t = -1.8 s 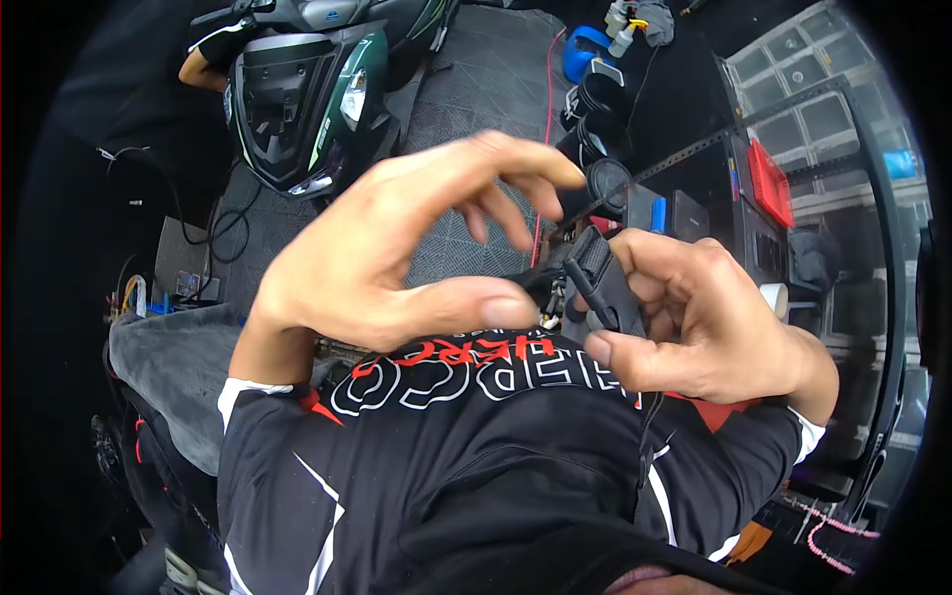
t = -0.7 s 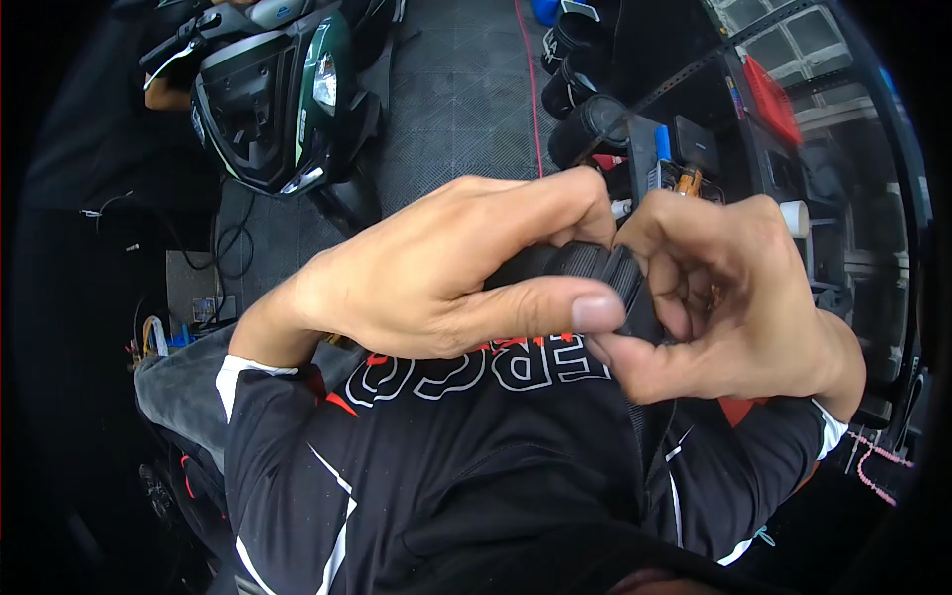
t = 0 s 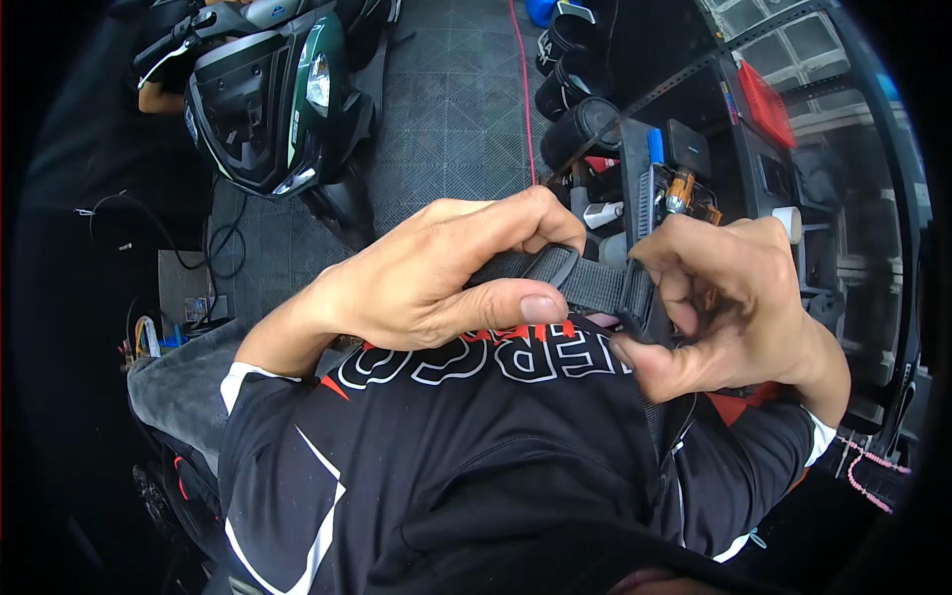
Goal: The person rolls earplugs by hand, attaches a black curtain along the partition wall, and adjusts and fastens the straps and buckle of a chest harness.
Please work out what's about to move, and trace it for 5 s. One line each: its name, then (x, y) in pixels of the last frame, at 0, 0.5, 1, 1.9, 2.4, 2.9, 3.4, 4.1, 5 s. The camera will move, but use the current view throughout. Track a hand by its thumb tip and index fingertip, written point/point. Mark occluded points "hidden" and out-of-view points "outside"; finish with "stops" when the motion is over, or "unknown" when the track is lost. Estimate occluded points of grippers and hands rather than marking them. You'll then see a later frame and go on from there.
black webbing strap with buckle: (602, 289) (610, 279) (576, 308) (570, 317) (561, 310) (583, 315) (606, 313) (548, 304) hidden
left hand: (553, 331)/(550, 246) (565, 261)/(562, 268) (570, 261)/(555, 321) (545, 288)/(556, 307) (539, 273)/(547, 303) (544, 287)/(555, 301) (561, 296)/(574, 296) (534, 311)/(572, 289) (563, 167)/(575, 163)
right hand: (634, 333)/(644, 269) (618, 298)/(670, 301) (628, 327)/(616, 299) (613, 347)/(586, 316) (610, 344)/(574, 314) (630, 337)/(610, 305) (625, 328)/(595, 295) (569, 344)/(593, 319) (348, 219)/(370, 182)

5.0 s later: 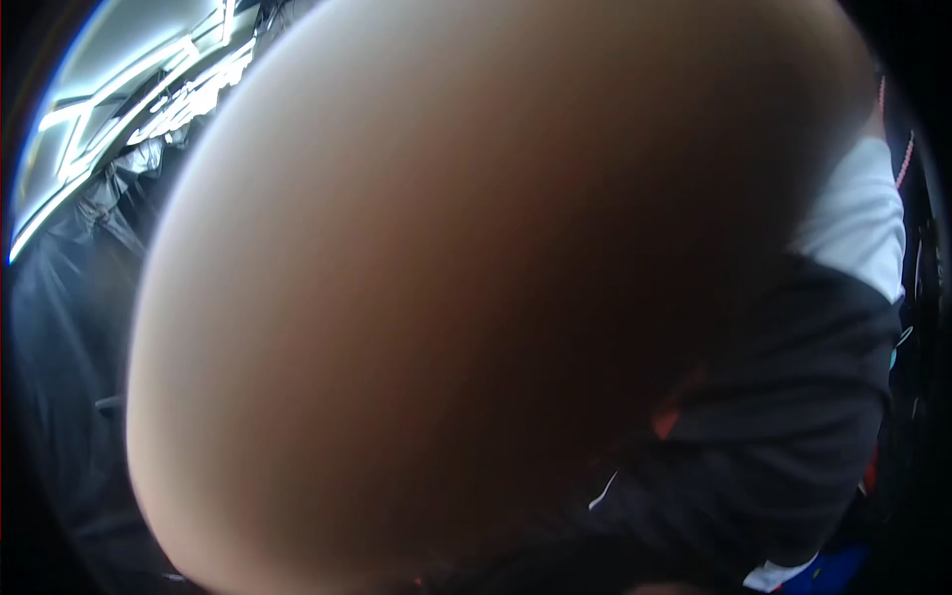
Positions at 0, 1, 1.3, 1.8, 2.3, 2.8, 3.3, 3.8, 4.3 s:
black webbing strap with buckle: hidden (458, 450) (451, 463) (473, 459) (455, 483) (468, 490) (476, 481) (494, 491) (526, 518)
left hand: (346, 474)/(371, 453) (430, 467)/(446, 441) (434, 479)/(441, 454) (484, 496)/(486, 464) (468, 517)/(443, 460) (468, 516)/(444, 482) (463, 491)/(459, 478) (476, 500)/(479, 480) (513, 526)/(530, 507)
right hand: (327, 525)/(328, 506) (494, 420)/(471, 424) (489, 435)/(453, 444) (498, 445)/(457, 459) (508, 481)/(467, 491) (523, 477)/(480, 494) (525, 481)/(477, 485) (530, 487)/(494, 486) (548, 528)/(507, 521)

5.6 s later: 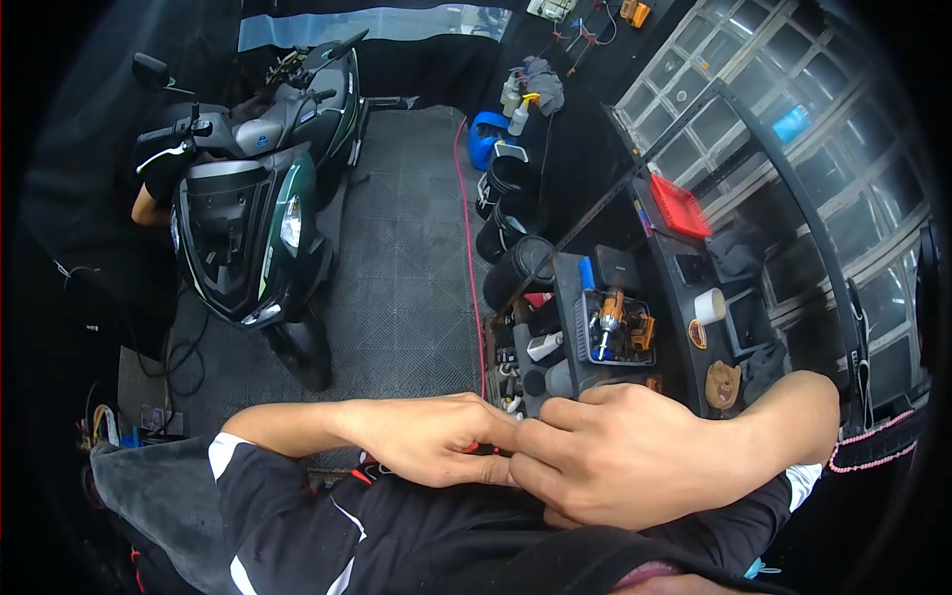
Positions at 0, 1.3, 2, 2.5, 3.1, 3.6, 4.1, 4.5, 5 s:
black webbing strap with buckle: hidden (650, 248) (654, 381) (631, 397) (700, 417) (708, 437) (669, 422) (692, 465) (599, 366)
left hand: (519, 476)/(525, 467) (696, 201)/(660, 223) (605, 398)/(613, 376) (624, 376)/(621, 368) (634, 466)/(619, 446) (633, 475)/(628, 455) (653, 410)/(665, 415) (641, 455)/(659, 436) (533, 299)/(568, 355)
right hand: (550, 489)/(542, 453) (690, 223)/(734, 217) (722, 398)/(754, 370) (672, 410)/(666, 375) (738, 456)/(695, 465) (762, 460)/(757, 440) (663, 461)/(671, 460) (672, 426)/(707, 420) (585, 360)/(603, 331)

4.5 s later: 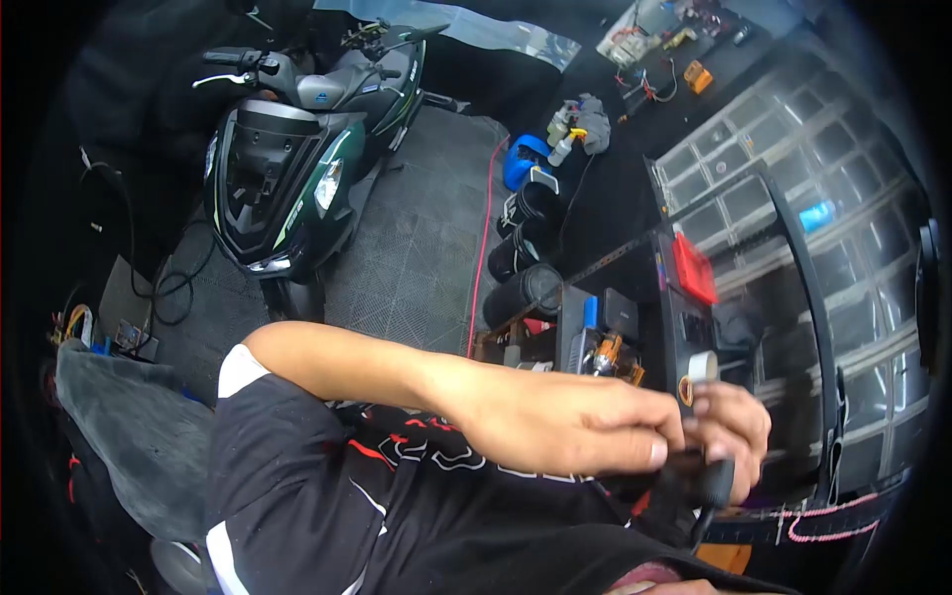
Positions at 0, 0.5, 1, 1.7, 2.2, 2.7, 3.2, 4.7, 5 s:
black webbing strap with buckle: (692, 479) (613, 384) (593, 398) (669, 414) (683, 412) (668, 392) (656, 422) (604, 351) (577, 344)
left hand: (659, 455)/(665, 450) (571, 308)/(585, 369) (606, 354)/(583, 384) (648, 408)/(632, 410) (620, 392)/(628, 387) (651, 391)/(662, 372) (626, 423)/(623, 412) (571, 346)/(572, 332) (553, 325)/(543, 317)
right hand: (673, 447)/(710, 440) (601, 376)/(624, 352) (588, 460)/(616, 485) (672, 439)/(704, 429) (674, 413)/(707, 424) (649, 397)/(693, 405) (669, 448)/(690, 432) (582, 365)/(598, 352) (569, 336)/(579, 323)

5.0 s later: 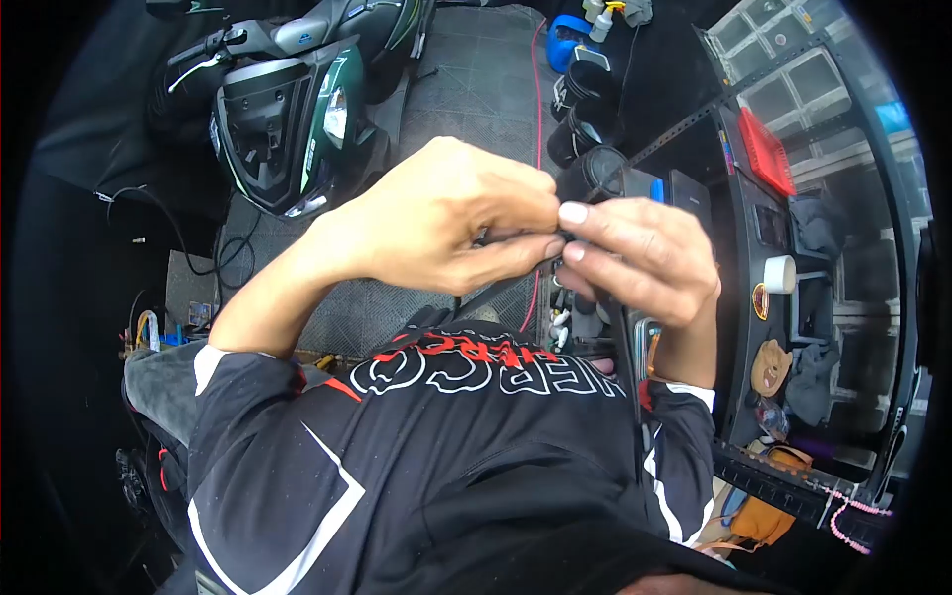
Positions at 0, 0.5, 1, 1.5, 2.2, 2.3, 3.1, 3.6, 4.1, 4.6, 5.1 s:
black webbing strap with buckle: (583, 268) (529, 324) (501, 369) (504, 420) (538, 370) (540, 367) (566, 475) (515, 432) (518, 423) (585, 435) (588, 439)
left hand: (546, 244)/(529, 234) (468, 289)/(493, 255) (462, 310)/(466, 317) (428, 274)/(393, 299) (426, 294)/(423, 274) (449, 280)/(496, 231) (505, 371)/(510, 365) (429, 362)/(492, 292) (452, 392)/(484, 386) (531, 431)/(566, 425) (570, 423)/(578, 430)
right hand: (577, 254)/(582, 238) (553, 282)/(546, 258) (490, 409)/(554, 420) (494, 491)/(558, 423) (539, 407)/(596, 433) (553, 407)/(605, 431) (576, 535)/(596, 468) (552, 521)/(548, 425) (569, 461)/(561, 389) (580, 469)/(633, 378) (607, 474)/(593, 427)

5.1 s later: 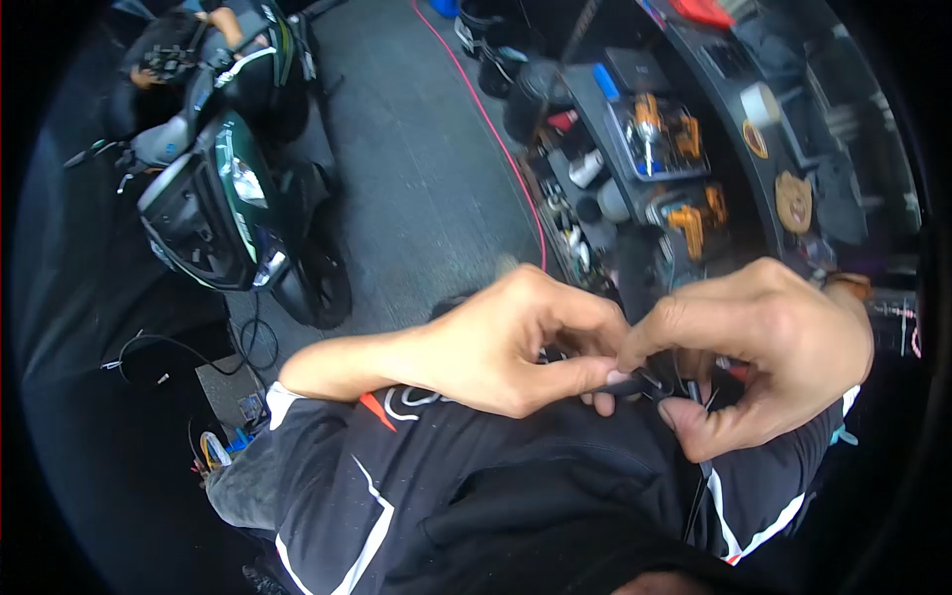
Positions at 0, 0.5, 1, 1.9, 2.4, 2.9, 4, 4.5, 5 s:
black webbing strap with buckle: (640, 378) (624, 391) (634, 403) (625, 362) (641, 350) (676, 309) (374, 512) (421, 571) (463, 587)
left hand: (614, 366)/(626, 368) (592, 373)/(609, 388) (598, 398)/(618, 363) (581, 388)/(597, 352) (598, 360)/(606, 344) (644, 318)/(657, 296) (361, 485)/(360, 480) (401, 553)/(407, 560) (448, 566)/(454, 563)
right hand: (674, 408)/(638, 367) (658, 413)/(608, 379) (644, 479)/(598, 397) (625, 444)/(627, 373) (639, 425)/(653, 351) (690, 390)/(700, 319) (355, 544)/(353, 516) outside/(398, 573) outside/(452, 585)

